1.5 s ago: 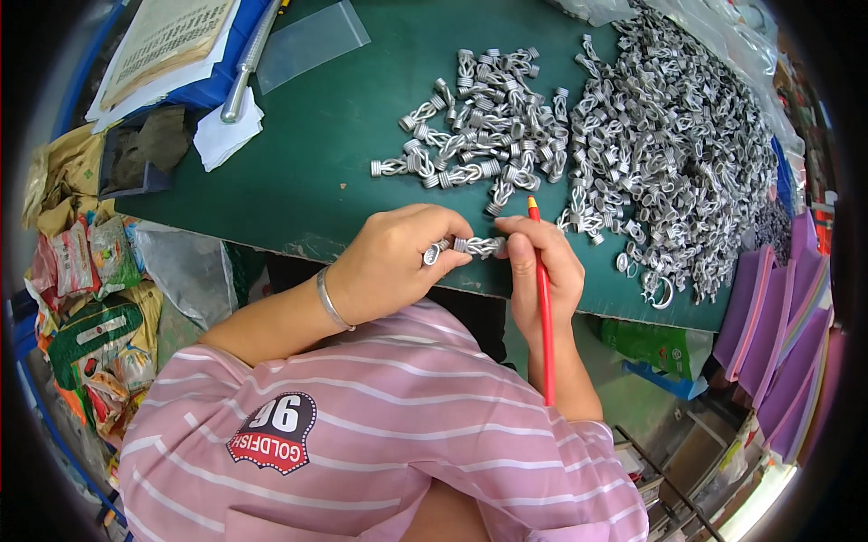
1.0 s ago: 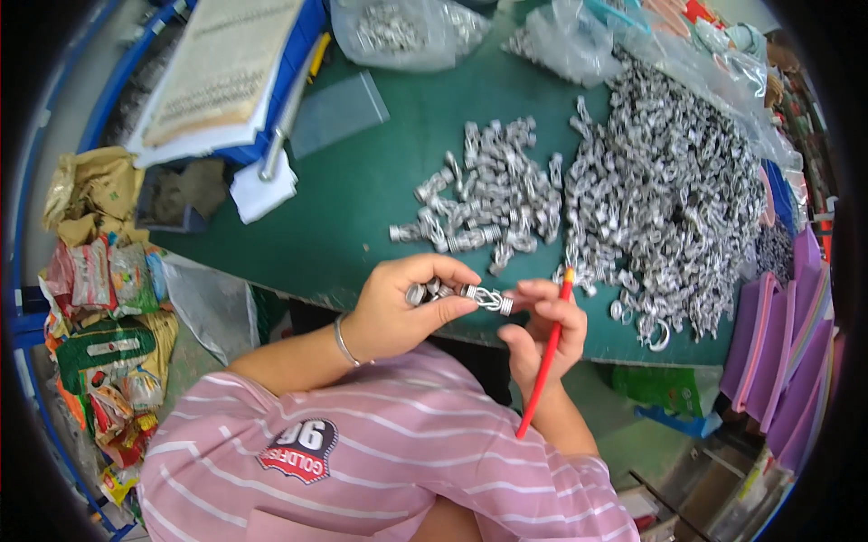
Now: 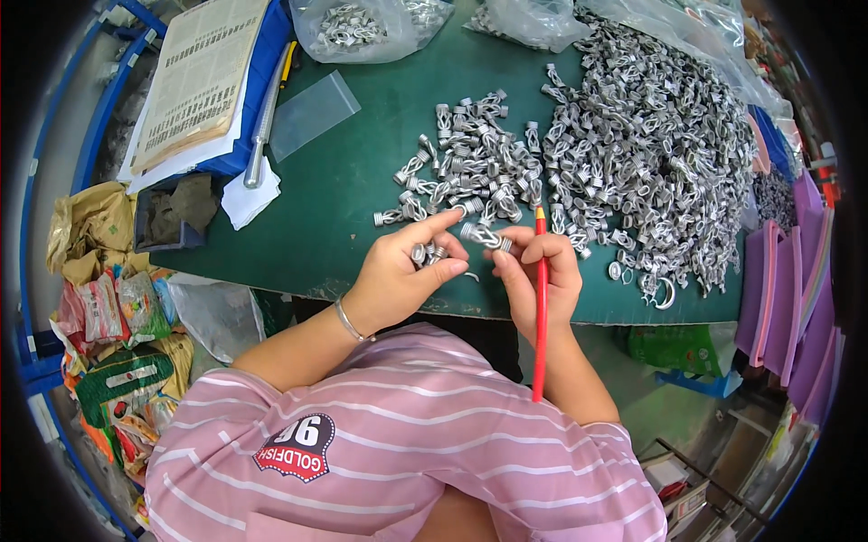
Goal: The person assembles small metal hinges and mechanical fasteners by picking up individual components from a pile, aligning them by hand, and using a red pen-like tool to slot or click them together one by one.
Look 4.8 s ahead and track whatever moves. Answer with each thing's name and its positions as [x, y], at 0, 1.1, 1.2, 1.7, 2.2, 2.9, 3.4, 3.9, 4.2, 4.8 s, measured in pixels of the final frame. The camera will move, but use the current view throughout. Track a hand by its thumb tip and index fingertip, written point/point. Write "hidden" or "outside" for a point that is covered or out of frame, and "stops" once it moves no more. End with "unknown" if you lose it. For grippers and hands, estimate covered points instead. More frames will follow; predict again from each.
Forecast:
red pencil: [541, 304] [548, 311] [545, 278] [532, 250] [514, 316] [523, 322] [474, 255] [482, 257] [493, 266] [526, 300]
bunch of silver metal parts: [427, 253] [392, 291] [313, 290] hidden hidden hidden hidden hidden hidden hidden
silver knot-shaped metal part: [486, 238] [426, 270] [319, 261] hidden hidden hidden hidden hidden hidden hidden
silver knot-shaped metal part: hidden hidden hidden hidden [459, 268] [461, 275] [416, 250] [417, 255] [367, 272] [396, 278]
silver knot-shaped metal part: hidden hidden hidden hidden hidden [448, 216] [448, 216] [448, 221] [461, 222] [456, 268]
left hand: [460, 260]/[461, 215] [405, 256]/[427, 238] [303, 255]/[324, 235] [212, 311]/[219, 313] [436, 289]/[443, 264] [436, 273]/[448, 258] [395, 256]/[398, 242] [402, 271]/[397, 255] [376, 230]/[392, 226] [436, 282]/[436, 261]
right hand: [499, 253]/[523, 255] [509, 257]/[538, 259] [522, 220]/[541, 223] [523, 215]/[540, 205] [478, 276]/[509, 268] [466, 292]/[516, 283] [474, 220]/[473, 211] [481, 226]/[478, 219] [478, 230]/[489, 227] [476, 259]/[503, 254]

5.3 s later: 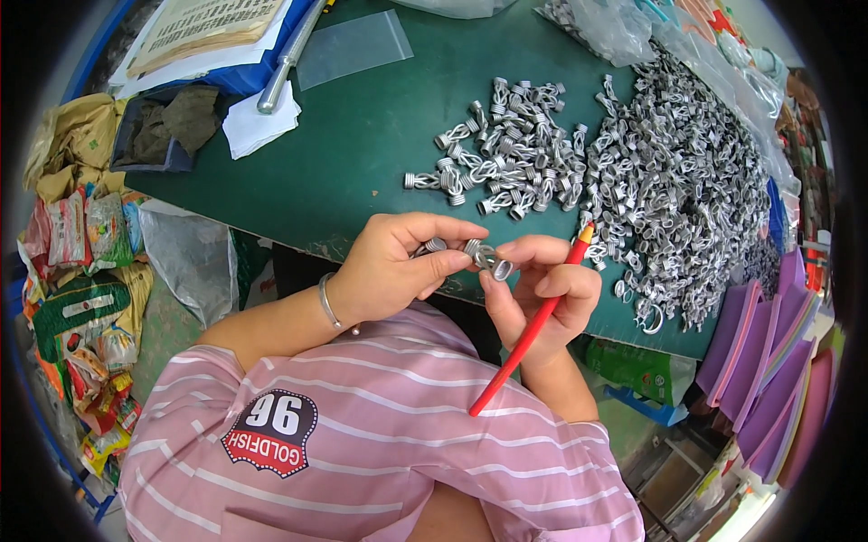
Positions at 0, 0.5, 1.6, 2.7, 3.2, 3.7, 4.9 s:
red pencil: [534, 325] [497, 250] [536, 321] [521, 246] [547, 306] [534, 326] [528, 299]
silver knot-shaped metal part: [488, 259] [399, 221] [425, 242] hidden hidden hidden hidden
silver knot-shaped metal part: hidden hidden [489, 256] [421, 235] [423, 248] [422, 247] hidden
silver knot-shaped metal part: hidden hidden hidden [501, 199] [476, 253] [494, 261] hidden
silver knot-shaped metal part: hidden hidden hidden hidden [487, 202] [487, 202] [484, 233]
left hand: [462, 255]/[479, 235] [436, 220]/[447, 215] [460, 248]/[476, 232] [453, 239]/[461, 238] [464, 269]/[471, 238] [462, 261]/[466, 238] [465, 251]/[479, 223]
right hand: [480, 280]/[539, 283] [491, 227]/[498, 213] [492, 280]/[548, 282] [509, 214]/[530, 215] [511, 254]/[537, 258] [493, 285]/[553, 280] [503, 250]/[544, 264]

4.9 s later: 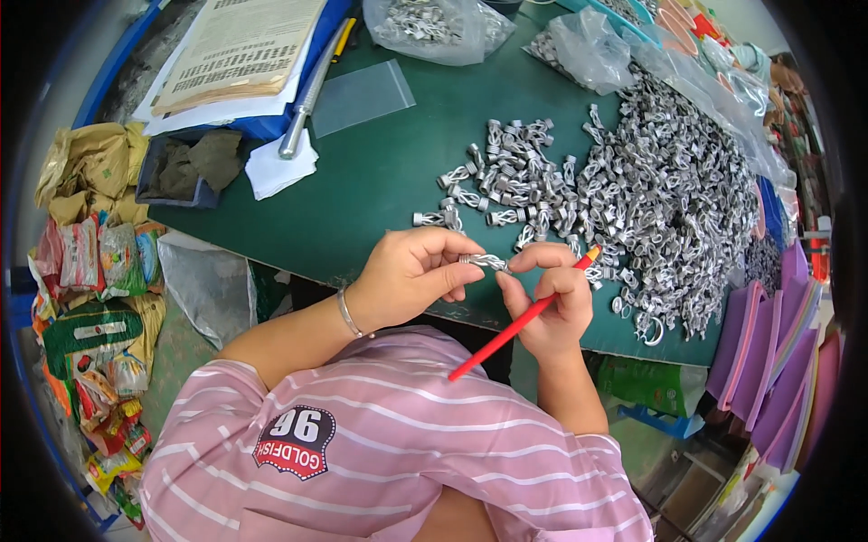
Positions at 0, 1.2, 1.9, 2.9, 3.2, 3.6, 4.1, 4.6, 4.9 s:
red pencil: [526, 317] [466, 260] [470, 265] [507, 324] [503, 298] [510, 313] [514, 322] [517, 269] [524, 290]
silver knot-shaped metal part: [484, 262] [366, 231] hidden hidden hidden hidden hidden hidden hidden
silver knot-shaped metal part: [430, 218] [430, 218] [452, 229] [473, 266] [404, 245] [418, 252] [431, 265] hidden hidden
silver knot-shaped metal part: hidden hidden hidden [464, 234] [464, 234] [466, 252] [483, 269] [413, 252] [434, 249]
left hand: [469, 278]/[479, 253] [402, 231]/[401, 210] [417, 241]/[416, 221] [448, 264]/[459, 242] [405, 226]/[421, 212] [454, 266]/[453, 237] [468, 279]/[470, 259] [433, 233]/[441, 230] [470, 260]/[470, 233]
right hand: [501, 275]/[538, 285] [461, 236]/[475, 230] [450, 235]/[474, 237] [476, 287]/[531, 289] [485, 258]/[515, 267] [484, 268]/[517, 270] [489, 289]/[532, 286] [517, 242]/[534, 243] [509, 248]/[538, 255]

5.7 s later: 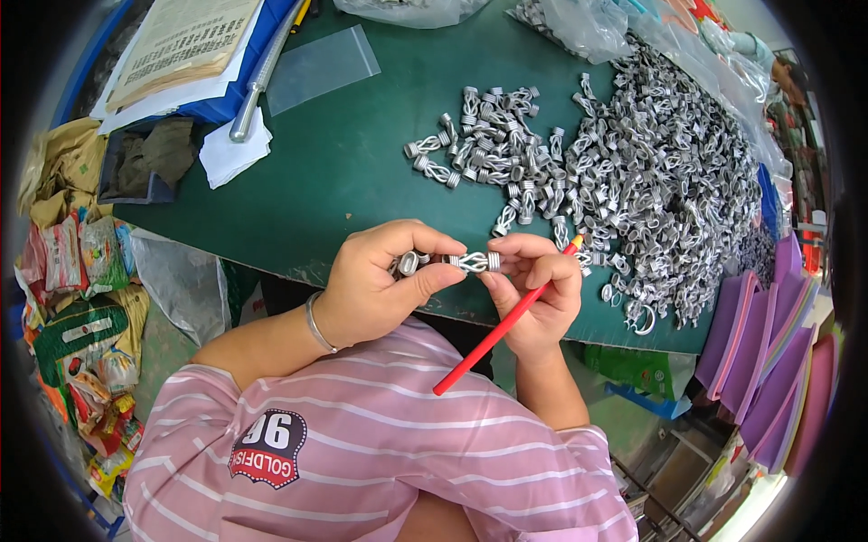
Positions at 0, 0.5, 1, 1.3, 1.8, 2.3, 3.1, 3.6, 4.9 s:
red pencil: [510, 318] [512, 329] [503, 331] [494, 357] [501, 261] [555, 312] [494, 356] [516, 292] [439, 214]
silver knot-shaped metal part: [473, 262] [466, 271] [467, 267] [453, 287] hidden hidden hidden hidden hidden
silver knot-shaped metal part: [506, 220] [506, 220] [506, 220] [506, 220] [508, 223] [494, 253] [452, 295] [430, 242] [335, 225]
left hand: [453, 272]/[454, 252] [447, 258]/[441, 265] [451, 279]/[453, 254] [430, 260]/[443, 255] [179, 280]/[178, 278] [390, 246]/[390, 211] [456, 260]/[472, 265] [463, 257]/[464, 233] [348, 186]/[354, 173]
right hand: [488, 276]/[532, 276] [488, 279]/[523, 280] [479, 289]/[524, 291] [469, 303]/[524, 307] [492, 237]/[519, 230] [522, 251]/[545, 256] [479, 301]/[512, 316] [505, 244]/[536, 258] [431, 181]/[435, 165]

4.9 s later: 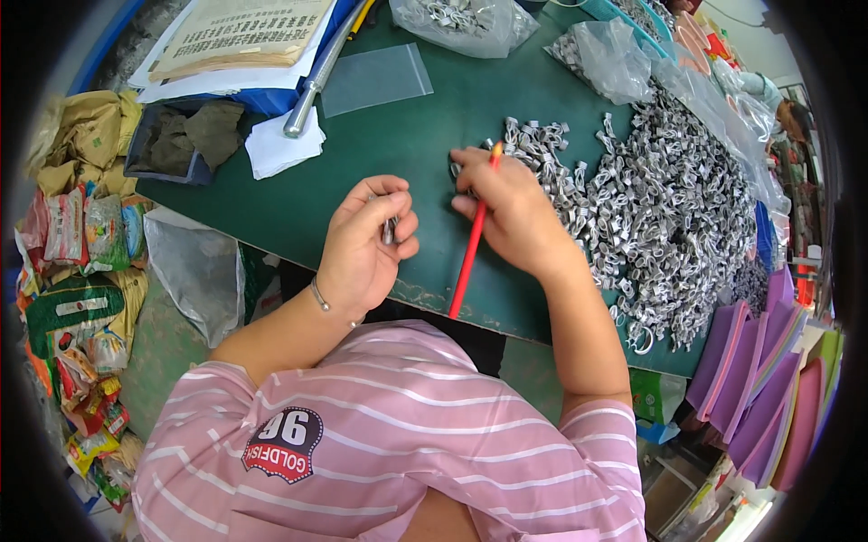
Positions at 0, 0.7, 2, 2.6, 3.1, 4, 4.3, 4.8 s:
red pencil: [476, 230] [521, 305] [529, 331] [529, 331] [531, 334] [582, 323] [580, 321] [529, 326]
silver knot-shaped metal part: hidden [434, 246] [449, 276] [448, 270] [448, 273] [455, 307] [454, 309] [454, 290]
silver knot-shaped metal part: hidden [513, 258] [511, 273] [511, 275] [511, 279] [488, 288] [488, 289] [494, 284]
left hand: [399, 196]/[404, 185] [472, 260]/[475, 236] [488, 286]/[495, 261] [485, 284]/[490, 260] [481, 289]/[487, 267] [463, 299]/[471, 286] [463, 298]/[469, 286] [486, 299]/[487, 274]
right hand: [471, 200]/[477, 186] [515, 270]/[536, 278] [523, 288]/[559, 290] [526, 290]/[556, 298] [526, 293]/[559, 295] [540, 283]/[540, 294] [528, 283]/[531, 292] [512, 290]/[529, 294]

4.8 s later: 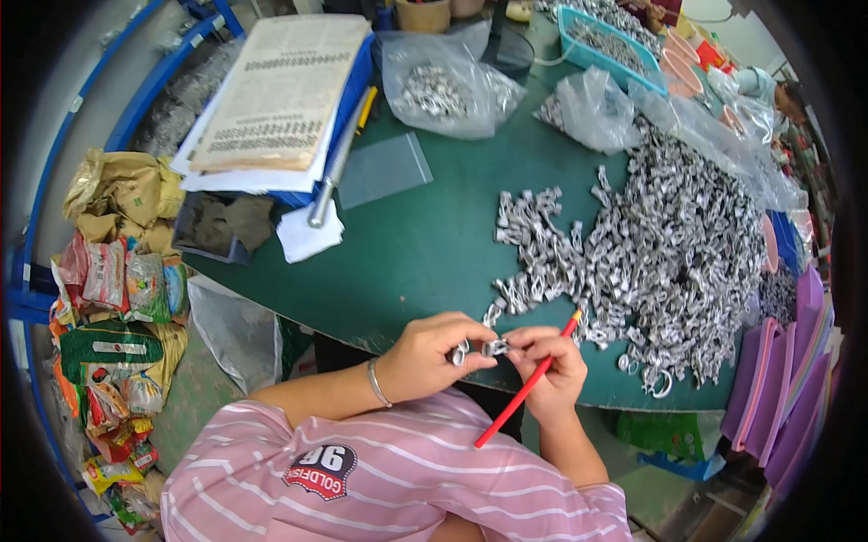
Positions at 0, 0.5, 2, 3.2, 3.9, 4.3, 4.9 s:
red pencil: [530, 382] [551, 378] [542, 400] [512, 351] [535, 367] [538, 373] [528, 351]
silver knot-shaped metal part: [458, 354] hidden [465, 337] hidden hidden hidden hidden
silver knot-shaped metal part: [495, 347] [410, 119] hidden hidden hidden hidden hidden
silver knot-shaped metal part: [494, 313] [494, 313] [513, 353] hidden hidden hidden hidden
silver knot-shaped metal part: hidden hidden hidden [481, 315] [512, 325] [511, 325] [455, 292]
left hand: [488, 361]/[487, 338] [437, 116]/[434, 104] [495, 348]/[509, 338] [392, 319]/[403, 308] [492, 333]/[503, 304] [494, 309]/[510, 312] [491, 302]/[489, 288]
right hand: [513, 351]/[529, 354] [546, 338]/[557, 344] [512, 368]/[560, 374] [492, 319]/[519, 326] [519, 337]/[553, 335] [508, 342]/[555, 348] [516, 318]/[538, 322]

